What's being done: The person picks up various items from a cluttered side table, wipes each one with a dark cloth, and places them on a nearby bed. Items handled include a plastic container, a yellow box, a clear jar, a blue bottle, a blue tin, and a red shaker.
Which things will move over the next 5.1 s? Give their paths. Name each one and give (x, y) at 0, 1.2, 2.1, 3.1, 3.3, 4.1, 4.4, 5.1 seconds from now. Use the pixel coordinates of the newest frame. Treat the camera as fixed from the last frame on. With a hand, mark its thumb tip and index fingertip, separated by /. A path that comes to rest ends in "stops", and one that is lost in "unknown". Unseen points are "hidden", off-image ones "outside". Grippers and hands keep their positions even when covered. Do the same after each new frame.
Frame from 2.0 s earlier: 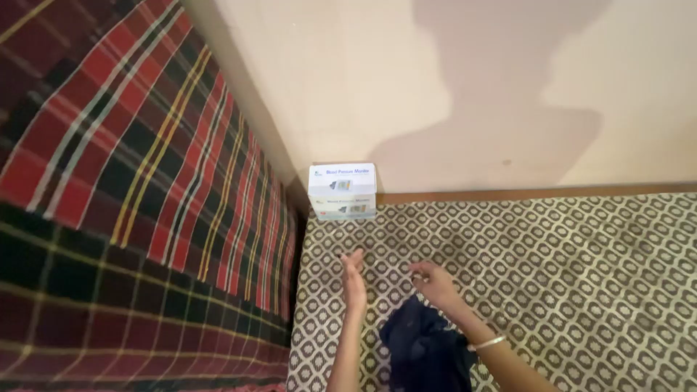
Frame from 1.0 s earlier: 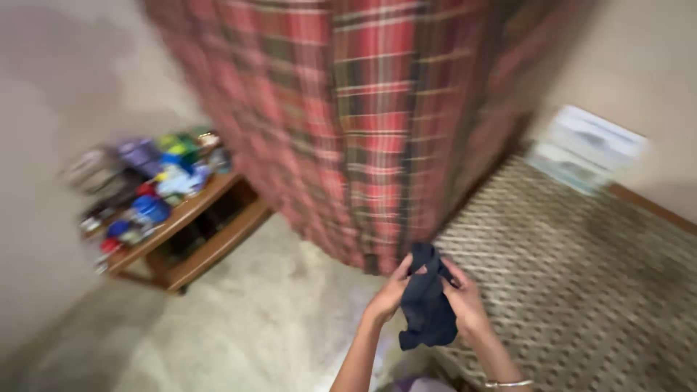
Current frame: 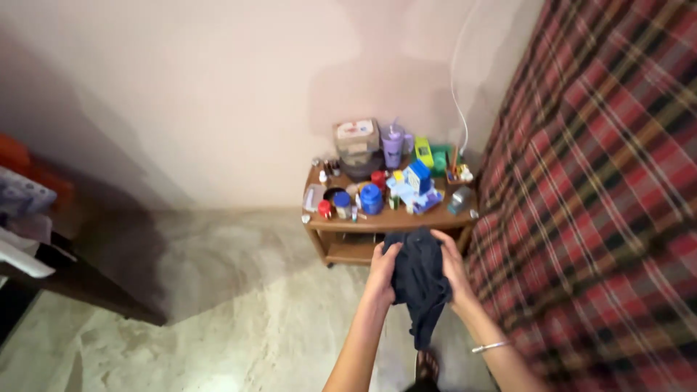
dark navy cloth: (419, 278) (379, 167) (374, 157) (491, 309) outside outside outside outside
rectangular plastic container with label: (357, 139) (350, 129) (349, 107) (524, 245) (605, 343) outside outside hidden
left hand: (399, 244)/(395, 239) (338, 159)/(336, 166) (335, 143)/(339, 143) (498, 257)/(500, 263) (563, 339)/(562, 346) outside outside outside
right hand: (439, 244)/(430, 233) (382, 147)/(374, 149) (381, 138)/(376, 137) (531, 306)/(517, 299) outside outside unknown

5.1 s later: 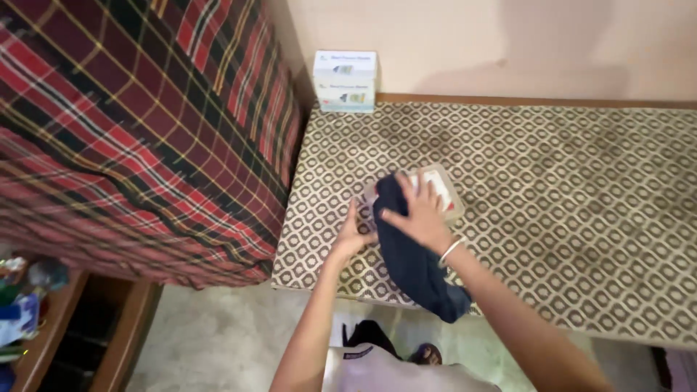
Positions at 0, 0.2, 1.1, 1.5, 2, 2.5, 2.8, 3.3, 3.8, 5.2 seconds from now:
dark navy cloth: (412, 259) (411, 259) (392, 254) (402, 254) (397, 264) (378, 266) (382, 253) (377, 250) (382, 249) (383, 263)
rectangular plastic container with label: (419, 196) (418, 199) (417, 203) (398, 209) (387, 212) (371, 210) (381, 208) (391, 213) (400, 218) (391, 218)
left hand: (378, 236)/(352, 197) (381, 238)/(356, 185) (377, 235)/(375, 200) (376, 241)/(360, 192) (356, 231)/(353, 192) (336, 201)/(333, 186) (342, 208)/(340, 192) (346, 213)/(346, 199) (332, 203)/(349, 201) (366, 246)/(373, 187)
right hand: (382, 212)/(401, 170) (385, 228)/(376, 197) (362, 223)/(357, 193) (416, 201)/(414, 175) (435, 247)/(430, 215) (408, 240)/(396, 227) (339, 229)/(331, 202) (328, 219)/(324, 192) (346, 218)/(341, 193) (414, 231)/(409, 204)

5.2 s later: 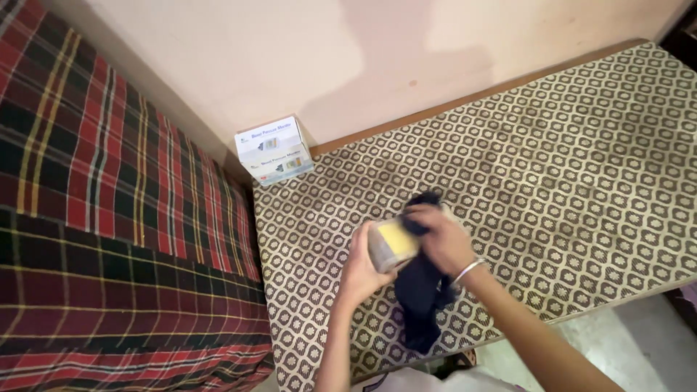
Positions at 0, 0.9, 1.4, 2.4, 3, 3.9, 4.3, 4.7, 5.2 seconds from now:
dark navy cloth: (420, 281) (424, 289) (423, 267) (399, 296) (463, 257) (457, 276) (442, 255) (428, 261) (437, 269)
rectangular plastic container with label: (401, 237) (393, 229) (403, 214) (424, 226) (398, 244) (411, 233) (412, 231) (404, 233) (402, 229)
left hand: (395, 275)/(369, 220) (364, 243)/(381, 246) (382, 225)/(400, 232) (357, 232)/(387, 237) (352, 232)/(357, 232) (371, 243)/(364, 224) (355, 237)/(363, 224) (371, 245)/(359, 230) (365, 242)/(355, 225)
right hand: (429, 237)/(410, 217) (432, 253)/(435, 236) (429, 240)/(452, 224) (433, 213)/(407, 219) (401, 247)/(399, 235) (457, 253)/(451, 253) (382, 249)/(371, 240) (386, 222)/(377, 215) (439, 213)/(431, 199)

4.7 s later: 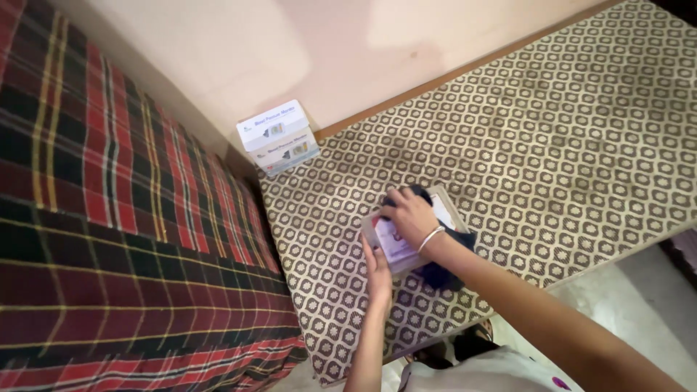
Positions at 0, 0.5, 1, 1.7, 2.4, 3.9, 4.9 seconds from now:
dark navy cloth: (441, 256) (451, 266) (473, 274) (463, 265) (450, 261) (464, 239) (559, 148)
rectangular plastic container with label: (412, 230) (409, 226) (416, 223) (422, 223) (416, 230) (438, 294) (448, 163)
left hand: (378, 247)/(362, 232) (371, 244)/(359, 227) (373, 243)/(381, 230) (372, 251)/(390, 244) (371, 258)/(374, 253) (374, 261)/(394, 263) (431, 192)/(436, 190)
right hand: (393, 221)/(382, 215) (445, 207)/(436, 193) (432, 264)/(433, 240) (385, 265)/(386, 250) (386, 259)/(368, 240) (442, 229)/(415, 228) (488, 174)/(457, 180)

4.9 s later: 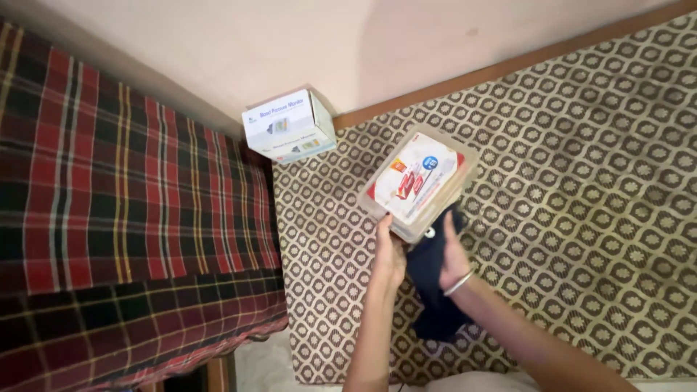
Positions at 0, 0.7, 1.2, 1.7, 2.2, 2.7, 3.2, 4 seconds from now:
dark navy cloth: (433, 283) (428, 262) (423, 243) stops
rectangular plastic container with label: (418, 183) (376, 164) (387, 153) (406, 133) (430, 101) (431, 92) stops
left hand: (386, 216)/(401, 208) (338, 180)/(350, 177) (348, 161)/(357, 161) (365, 156)/(361, 143) (393, 128)/(388, 118) (392, 115)/(385, 106) (392, 112)/(385, 102) (398, 112)/(389, 104)
right hand: (451, 211)/(420, 206) (445, 211)/(446, 209) (444, 178)/(466, 158) (456, 149)/(457, 145) (486, 104)/(482, 104) (485, 97)/(485, 92) (484, 92)/(484, 89) (487, 91)/(485, 89)

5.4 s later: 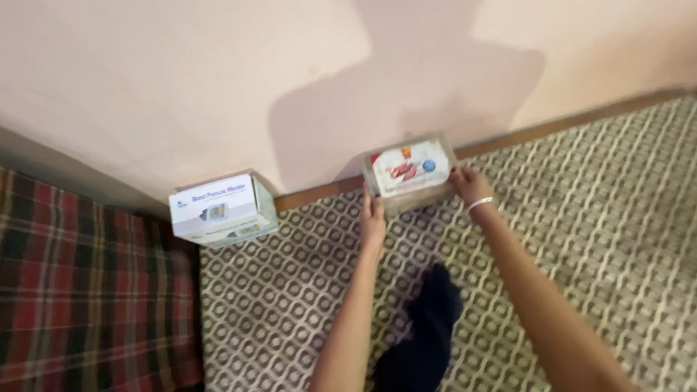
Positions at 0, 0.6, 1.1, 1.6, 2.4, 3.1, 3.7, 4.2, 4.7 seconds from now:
rectangular plastic container with label: (411, 173) (413, 173) (397, 164) hidden hidden hidden hidden hidden hidden
left hand: (380, 198)/(367, 183) (381, 219)/(371, 203) (323, 325)/(314, 307) outside outside outside outside outside outside
right hand: (454, 173)/(451, 180) (455, 170)/(451, 176) (391, 262)/(384, 257) outside outside outside outside outside outside

